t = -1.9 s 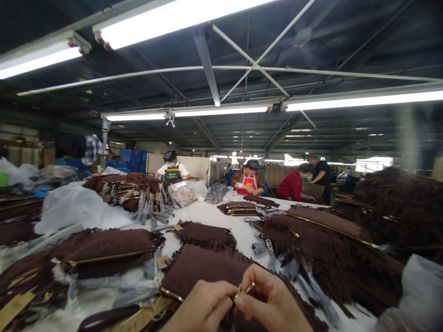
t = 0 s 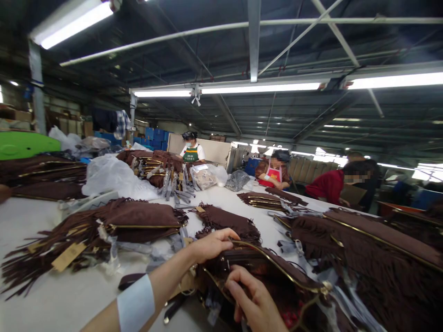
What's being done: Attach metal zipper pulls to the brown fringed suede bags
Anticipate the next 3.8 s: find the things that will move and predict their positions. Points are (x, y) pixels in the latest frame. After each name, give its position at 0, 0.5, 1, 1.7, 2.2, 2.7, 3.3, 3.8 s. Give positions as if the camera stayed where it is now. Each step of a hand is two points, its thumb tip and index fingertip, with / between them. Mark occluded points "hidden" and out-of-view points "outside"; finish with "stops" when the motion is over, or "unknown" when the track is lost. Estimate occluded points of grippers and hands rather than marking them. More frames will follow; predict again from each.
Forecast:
brown fringed suede bag: (267, 275) (266, 277) (259, 276) (260, 279) (263, 278) (284, 292) (257, 269) (262, 275)
left hand: (234, 247)/(240, 244) (218, 256)/(229, 250) (210, 276)/(214, 271) (214, 281)/(215, 274) (213, 276)/(214, 283) (238, 320)/(236, 325) (228, 298)/(228, 297) (227, 292)/(227, 302)
right hand: (227, 276)/(230, 294) (225, 281)/(223, 296) (223, 281)/(226, 300) (224, 291)/(226, 305) (226, 282)/(224, 293) (251, 269)/(243, 257) (249, 274)/(241, 274) (246, 271)/(241, 283)

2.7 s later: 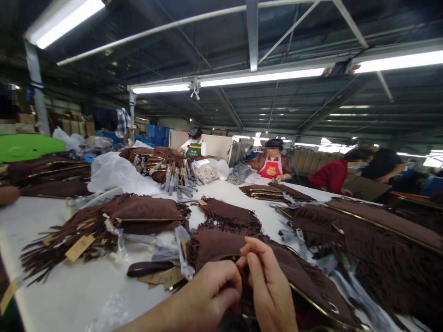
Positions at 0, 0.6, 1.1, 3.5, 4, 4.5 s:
brown fringed suede bag: (277, 272) (253, 253) (257, 258) (266, 275) (264, 272) (266, 264)
left hand: (236, 300)/(234, 304) (227, 281)/(228, 280) (226, 275)/(225, 285) (223, 257)/(225, 268) (221, 257)/(221, 272) (222, 252)/(225, 265)
right hand: (249, 255)/(241, 244) (246, 259)/(240, 260) (244, 257)/(240, 268) unknown

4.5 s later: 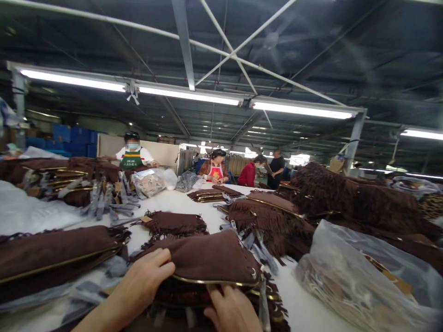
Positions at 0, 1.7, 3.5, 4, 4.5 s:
brown fringed suede bag: (204, 261) (196, 262) (43, 258) stops
brown fringed suede bag: hidden hidden (229, 266) (203, 273) (205, 281)
left hand: (166, 268)/(169, 280) (197, 274)/(197, 262) (192, 259)/(188, 267) (152, 258)/(149, 267) outside

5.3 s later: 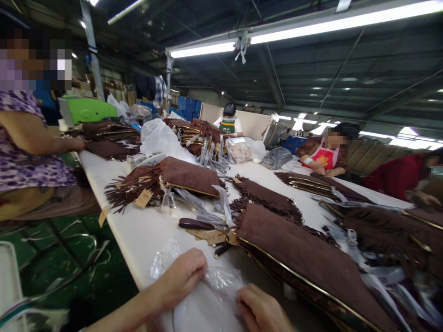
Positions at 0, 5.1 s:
left hand: (204, 269)/(198, 278) (295, 259)/(290, 242)
right hand: (242, 305)/(237, 314) (285, 203)/(288, 222)

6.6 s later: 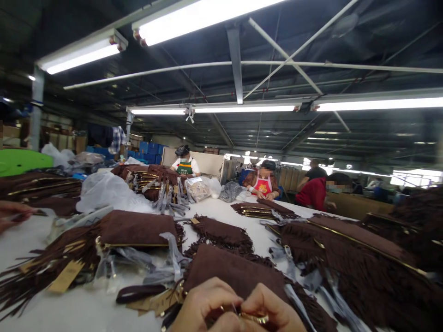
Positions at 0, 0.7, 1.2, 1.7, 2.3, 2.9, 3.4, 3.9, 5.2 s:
brown fringed suede bag: (235, 275) (235, 275) (258, 293) (253, 285) (250, 282) (252, 274) stops
plastic-wrapped coiled strap with gold clasps: (249, 320) outside hidden hidden (235, 313) (231, 303) hidden hidden (220, 294)
left hand: (241, 320)/(246, 321) (242, 324)/(246, 279) (221, 261)/(219, 272) (222, 256)/(216, 265) (212, 283)/(211, 270) (212, 266)/(215, 251) (212, 267)/(214, 254) (208, 263)/(212, 261) (219, 255)/(223, 260)

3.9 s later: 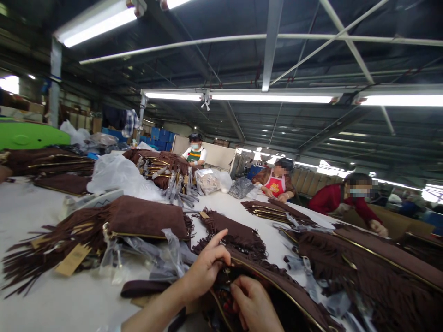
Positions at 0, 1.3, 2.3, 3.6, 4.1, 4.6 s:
brown fringed suede bag: (273, 293) (284, 302) (259, 280) (269, 288) stops
plastic-wrapped coiled strap with gold clasps: hidden (242, 320) (253, 310) (256, 330) hidden hidden
left hand: (221, 268)/(227, 268) (241, 270)/(247, 277) (244, 299)/(248, 304) (262, 315)/(259, 305) (255, 300)/(254, 317) (250, 300)/(251, 315)
right hand: (229, 283)/(231, 299) (268, 276)/(252, 256) (272, 279)/(259, 283) (272, 296)/(256, 297) unknown

